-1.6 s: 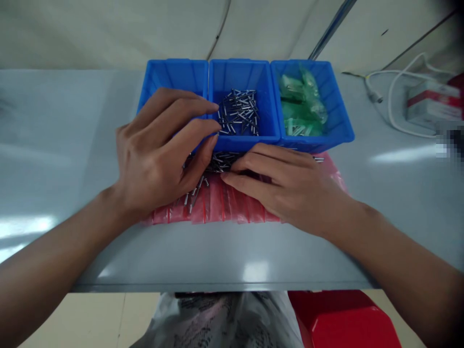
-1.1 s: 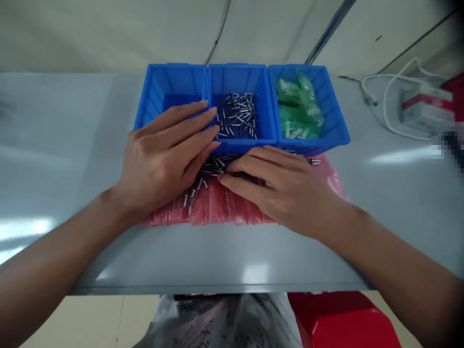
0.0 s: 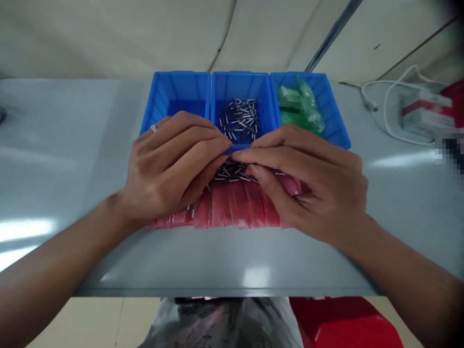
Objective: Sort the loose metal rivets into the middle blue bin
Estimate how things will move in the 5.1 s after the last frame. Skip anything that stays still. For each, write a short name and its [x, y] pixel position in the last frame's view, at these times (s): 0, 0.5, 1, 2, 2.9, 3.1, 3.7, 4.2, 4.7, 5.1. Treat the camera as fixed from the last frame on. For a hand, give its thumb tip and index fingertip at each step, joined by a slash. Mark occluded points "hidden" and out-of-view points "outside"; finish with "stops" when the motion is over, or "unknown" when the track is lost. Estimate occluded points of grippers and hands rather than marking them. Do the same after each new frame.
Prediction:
left hand: [216, 161]/[232, 150] [218, 169]/[228, 160] [223, 176]/[229, 160] [211, 179]/[206, 175] [211, 154]/[228, 143] [210, 153]/[228, 142] [211, 154]/[230, 143] [213, 155]/[228, 143] [215, 164]/[226, 160] [223, 172]/[222, 160]
right hand: [259, 164]/[233, 164] [260, 166]/[229, 151] [259, 156]/[264, 154] [270, 146]/[277, 139] [297, 156]/[294, 163] [312, 177]/[300, 179] [276, 177]/[255, 182] [254, 170]/[247, 173] [251, 167]/[255, 153] [254, 164]/[266, 152]

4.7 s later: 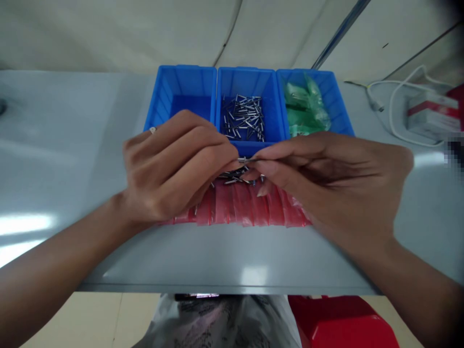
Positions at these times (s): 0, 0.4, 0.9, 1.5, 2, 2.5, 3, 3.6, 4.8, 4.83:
metal rivet: hidden hidden hidden hidden hidden hidden [264, 167] [253, 171] hidden hidden
left hand: [220, 161]/[231, 158] [229, 169]/[228, 157] [221, 173]/[215, 169] [216, 158]/[211, 169] [216, 160]/[211, 170] [217, 160]/[212, 168] [219, 158]/[223, 158] [226, 171]/[228, 164] [216, 150]/[229, 127] [216, 150]/[229, 127]
right hand: [258, 165]/[264, 150] [262, 162]/[276, 149] [283, 138]/[289, 114] [334, 176]/[320, 181] [331, 180]/[311, 189] [323, 178]/[305, 187] [271, 166]/[258, 165] [259, 173]/[270, 171] [347, 132]/[337, 111] [342, 141]/[330, 122]

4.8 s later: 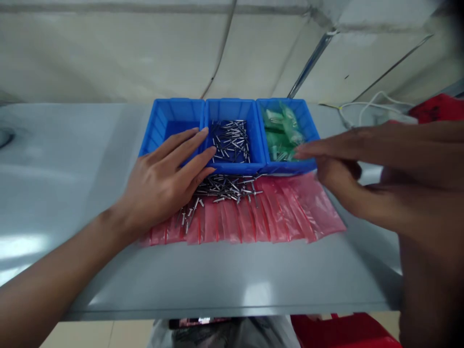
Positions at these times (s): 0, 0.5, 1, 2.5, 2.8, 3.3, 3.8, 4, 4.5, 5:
metal rivet: hidden hidden hidden [230, 189] [241, 134] hidden hidden hidden hidden hidden
metal rivet: hidden hidden hidden hidden hidden hidden hidden [245, 184] [234, 186] [239, 175]
left hand: [205, 170]/[215, 151] [203, 170]/[216, 162] [203, 173]/[219, 163] [213, 196]/[209, 185] [197, 181]/[204, 170] [208, 173]/[219, 154] [207, 175]/[220, 162] [216, 189]/[223, 176] [208, 183]/[212, 184] [197, 181]/[198, 186]
right hand: [310, 162]/[298, 147] [265, 190]/[249, 195] [258, 190]/[250, 190] [245, 184]/[240, 181] [275, 157]/[261, 131] [255, 192]/[247, 188] [251, 191]/[243, 198] [255, 183]/[247, 188] [245, 187]/[251, 182] [255, 177]/[258, 162]

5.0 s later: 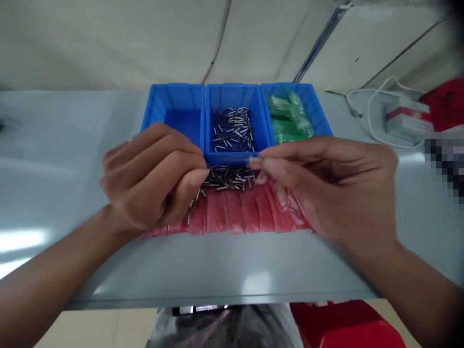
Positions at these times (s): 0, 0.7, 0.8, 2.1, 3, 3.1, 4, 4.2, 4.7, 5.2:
left hand: [200, 169]/[201, 175] [200, 163]/[199, 171] [201, 165]/[199, 173] [203, 181]/[231, 181] [205, 180]/[200, 185] [205, 180]/[202, 186] [214, 173]/[225, 172] [215, 177]/[211, 170] [190, 179]/[191, 189] unknown
right hand: [262, 163]/[267, 146] [242, 190]/[226, 186] [244, 185]/[229, 182] [251, 176]/[258, 166] [249, 185]/[230, 182] [249, 185]/[232, 184] [262, 169]/[267, 159] [258, 170]/[259, 162] [285, 142]/[278, 108] [252, 185]/[233, 181]

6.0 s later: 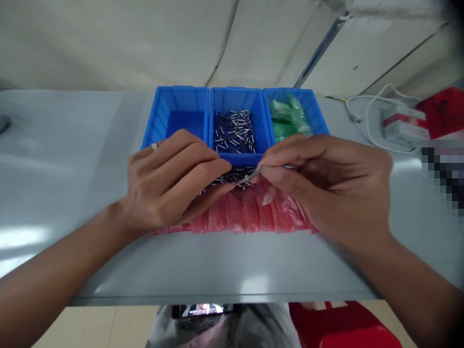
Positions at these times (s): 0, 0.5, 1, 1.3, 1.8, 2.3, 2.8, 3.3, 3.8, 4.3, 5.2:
metal rivet: hidden hidden hidden hidden [254, 163] [242, 175] [241, 174] [266, 123] hidden hidden hidden
metal rivet: hidden hidden hidden hidden hidden hidden hidden hidden hidden [247, 172] [248, 160]
left hand: [228, 180]/[229, 171] [225, 180]/[219, 180] [211, 162]/[211, 170] [210, 155]/[220, 144] [214, 164]/[228, 154] [220, 174]/[227, 173] [222, 179]/[222, 175] [213, 181]/[212, 178] [212, 172]/[210, 177] [229, 188]/[228, 168] [220, 185]/[210, 185]
right hand: [264, 172]/[268, 164] [259, 180]/[262, 166] [294, 135]/[287, 124] [248, 190]/[230, 186] [262, 169]/[253, 158] [254, 177]/[255, 173] [251, 176]/[256, 168] [283, 142]/[287, 123] [245, 189]/[219, 176] [259, 170]/[265, 157] [267, 159]/[276, 145]

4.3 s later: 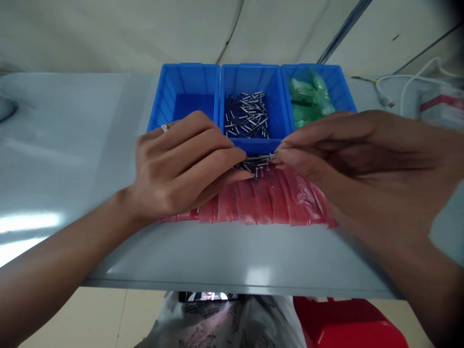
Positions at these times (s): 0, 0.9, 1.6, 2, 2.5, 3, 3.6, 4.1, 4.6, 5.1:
metal rivet: [262, 157] [264, 142] hidden hidden hidden hidden hidden hidden hidden hidden
metal rivet: hidden hidden hidden hidden [254, 161] [268, 133] hidden hidden hidden hidden
left hand: [239, 176]/[239, 153] [231, 172]/[218, 173] [216, 163]/[215, 172] [220, 165]/[227, 180] [223, 162]/[248, 165] [207, 161]/[247, 152] [214, 145]/[236, 128] [217, 146]/[236, 140] [221, 148]/[236, 139] [230, 166]/[235, 161]
right hand: [276, 155]/[287, 138] [288, 142]/[303, 122] [256, 180]/[239, 174] [262, 176]/[244, 167] [273, 158]/[290, 142] [289, 142]/[311, 114] [291, 147]/[276, 139] [270, 173]/[259, 167] [272, 167]/[255, 170] [278, 153]/[290, 136]

